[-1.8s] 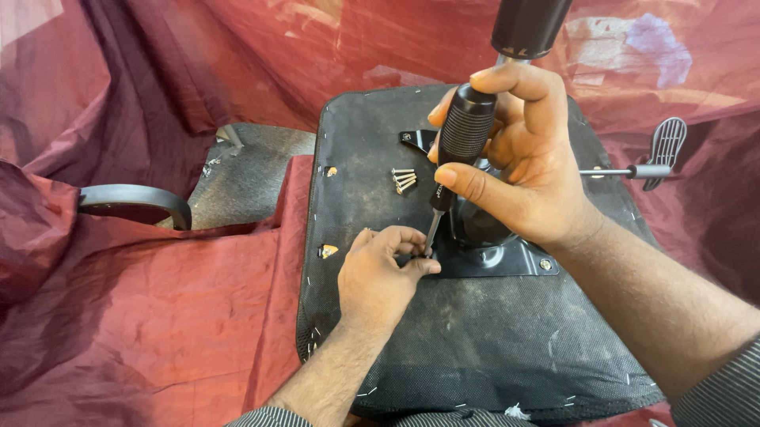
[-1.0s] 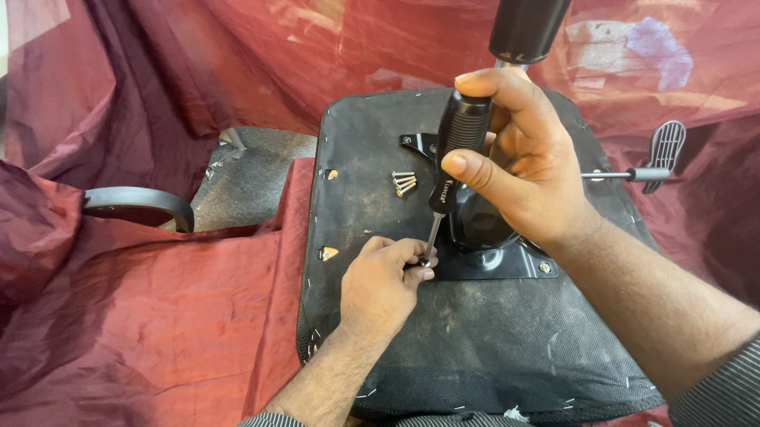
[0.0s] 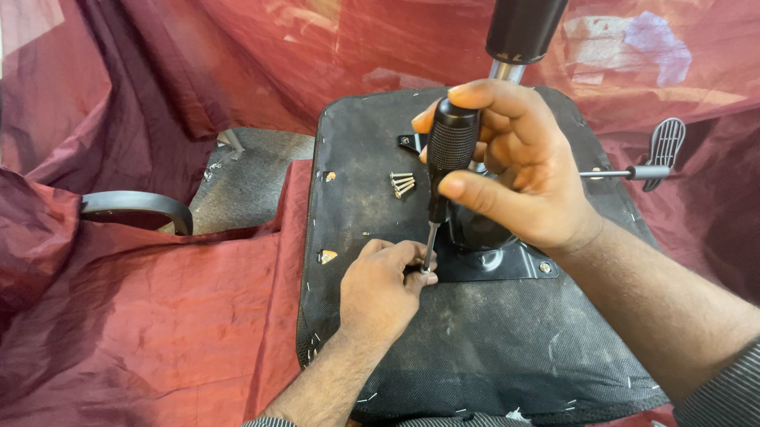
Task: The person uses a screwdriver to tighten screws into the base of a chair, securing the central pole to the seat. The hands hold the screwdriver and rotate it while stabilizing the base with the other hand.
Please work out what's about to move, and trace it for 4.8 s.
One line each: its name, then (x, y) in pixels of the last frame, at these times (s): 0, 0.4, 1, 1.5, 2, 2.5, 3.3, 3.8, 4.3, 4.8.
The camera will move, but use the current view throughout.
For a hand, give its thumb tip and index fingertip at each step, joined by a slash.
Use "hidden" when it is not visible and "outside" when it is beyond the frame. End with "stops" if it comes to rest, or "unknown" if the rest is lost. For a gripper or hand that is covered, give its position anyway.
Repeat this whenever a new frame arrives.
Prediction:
black-handled screwdriver: (446, 176) (446, 174) (448, 171) (443, 175) (445, 174) (445, 174) (449, 177) (463, 177) (460, 170) (454, 168)
left hand: (434, 275)/(428, 262) (434, 271)/(426, 260) (441, 273)/(427, 263) (444, 275)/(428, 265) (444, 275)/(429, 262) (443, 276)/(428, 262) (436, 270)/(435, 241) (442, 269)/(421, 256) (444, 270)/(412, 247) (446, 271)/(412, 246)
right hand: (451, 188)/(465, 99) (440, 196)/(466, 108) (464, 170)/(479, 93) (447, 175)/(460, 100) (453, 169)/(466, 95) (463, 178)/(464, 103) (460, 171)/(474, 108) (444, 192)/(474, 102) (445, 180)/(479, 88) (444, 175)/(466, 92)

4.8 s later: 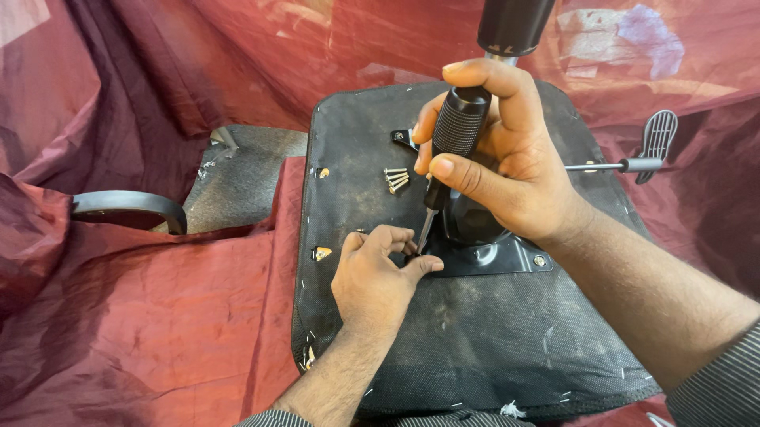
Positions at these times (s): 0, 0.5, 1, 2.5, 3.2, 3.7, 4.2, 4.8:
black-handled screwdriver: (448, 164) (442, 160) (448, 160) (446, 174) (442, 174) (439, 171) (437, 176) (437, 169)
left hand: (442, 267)/(408, 243) (414, 263)/(425, 248) (429, 267)/(415, 250) (428, 269)/(420, 260) (432, 268)/(421, 261) (435, 265)/(422, 258) (426, 275)/(436, 254) (441, 265)/(420, 251)
right hand: (438, 171)/(459, 87) (449, 167)/(458, 68) (435, 167)/(471, 77) (444, 195)/(464, 104) (443, 194)/(456, 104) (449, 180)/(454, 103) (442, 188)/(454, 106) (432, 181)/(453, 86)

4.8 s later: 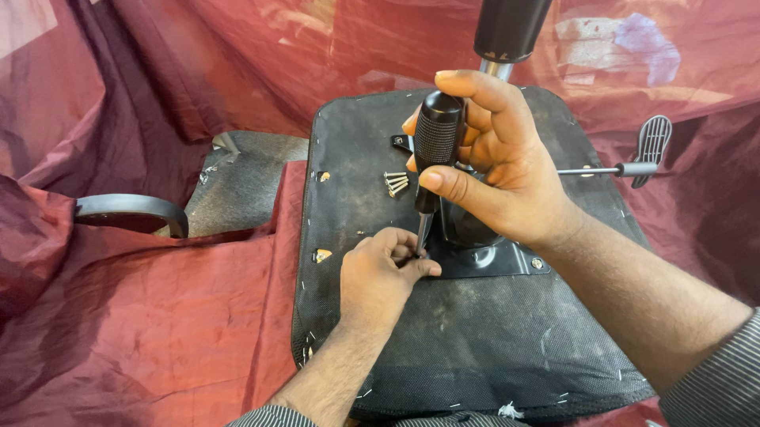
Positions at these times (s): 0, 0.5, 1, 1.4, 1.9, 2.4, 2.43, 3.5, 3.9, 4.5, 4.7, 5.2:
left hand: (439, 265)/(418, 251) (413, 261)/(423, 237) (429, 272)/(415, 247) (424, 269)/(420, 249) (422, 267)/(418, 251) (426, 274)/(421, 250) (425, 273)/(423, 251) (434, 272)/(414, 260) (439, 274)/(414, 259) (413, 265)/(424, 244) (416, 268)/(427, 242) (424, 263)/(417, 249)
right hand: (429, 182)/(449, 87) (433, 173)/(451, 90) (420, 196)/(458, 83) (424, 185)/(460, 84) (421, 196)/(453, 92) (434, 167)/(451, 93) (434, 169)/(450, 92) (435, 181)/(442, 102) (429, 185)/(436, 102) (440, 168)/(441, 97) (442, 168)/(444, 96) (426, 187)/(441, 90)

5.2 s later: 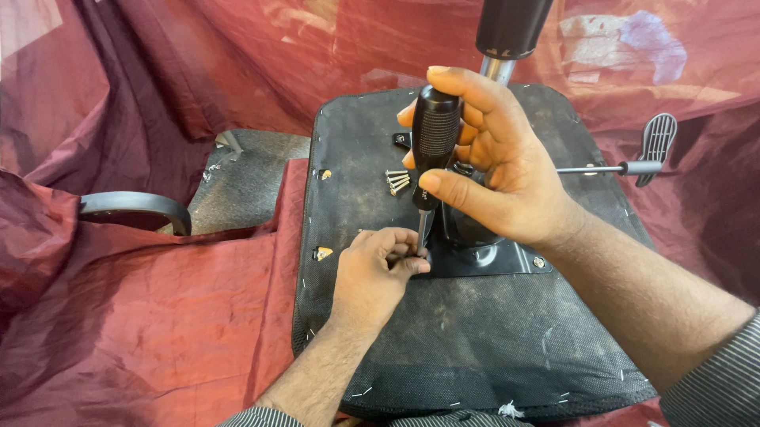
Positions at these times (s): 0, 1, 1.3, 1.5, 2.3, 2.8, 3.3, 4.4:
black-handled screwdriver: (432, 165) (442, 169) (453, 173) (448, 168) stops
left hand: (425, 261)/(419, 246) (421, 264)/(428, 250) (436, 275)/(416, 245) (438, 274)/(418, 244) (427, 270)/(419, 245) (431, 272)/(417, 239) (419, 265)/(420, 249) (433, 267)/(416, 249)
right hand: (428, 183)/(442, 86) (425, 186)/(446, 89) (421, 188)/(460, 83) (421, 183)/(454, 78) (420, 185)/(460, 84) (421, 182)/(467, 81) (422, 184)/(459, 88) (421, 181)/(461, 80)

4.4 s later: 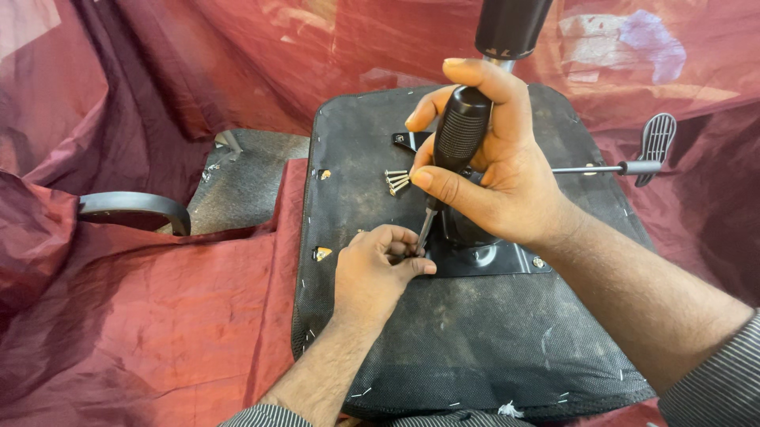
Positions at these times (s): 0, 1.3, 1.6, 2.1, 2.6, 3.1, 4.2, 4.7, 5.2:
left hand: (433, 267)/(415, 249) (433, 268)/(413, 243) (418, 261)/(424, 240) (431, 268)/(413, 245) (419, 262)/(425, 245) (418, 262)/(433, 241) (423, 267)/(436, 236) (433, 268)/(417, 243) (420, 261)/(430, 239)
right hand: (421, 181)/(462, 79) (420, 181)/(445, 74) (422, 177)/(446, 85) (420, 181)/(447, 78) (427, 175)/(460, 70) (435, 169)/(457, 90) (433, 168)/(460, 81) (431, 161)/(455, 71) (433, 166)/(460, 79)

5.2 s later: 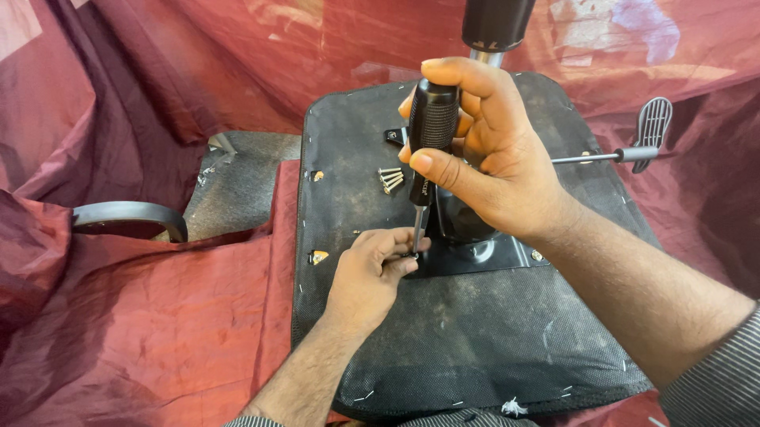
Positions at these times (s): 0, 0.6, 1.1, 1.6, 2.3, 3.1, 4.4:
left hand: (415, 262)/(425, 239) (424, 268)/(405, 241) (411, 262)/(420, 239) (416, 262)/(414, 244) (430, 269)/(416, 239) (412, 256)/(424, 244) (422, 258)/(412, 247)
right hand: (419, 167)/(441, 77) (415, 173)/(431, 75) (417, 173)/(438, 86) (416, 174)/(435, 81) (423, 173)/(439, 75) (435, 167)/(437, 80) (418, 183)/(436, 86)

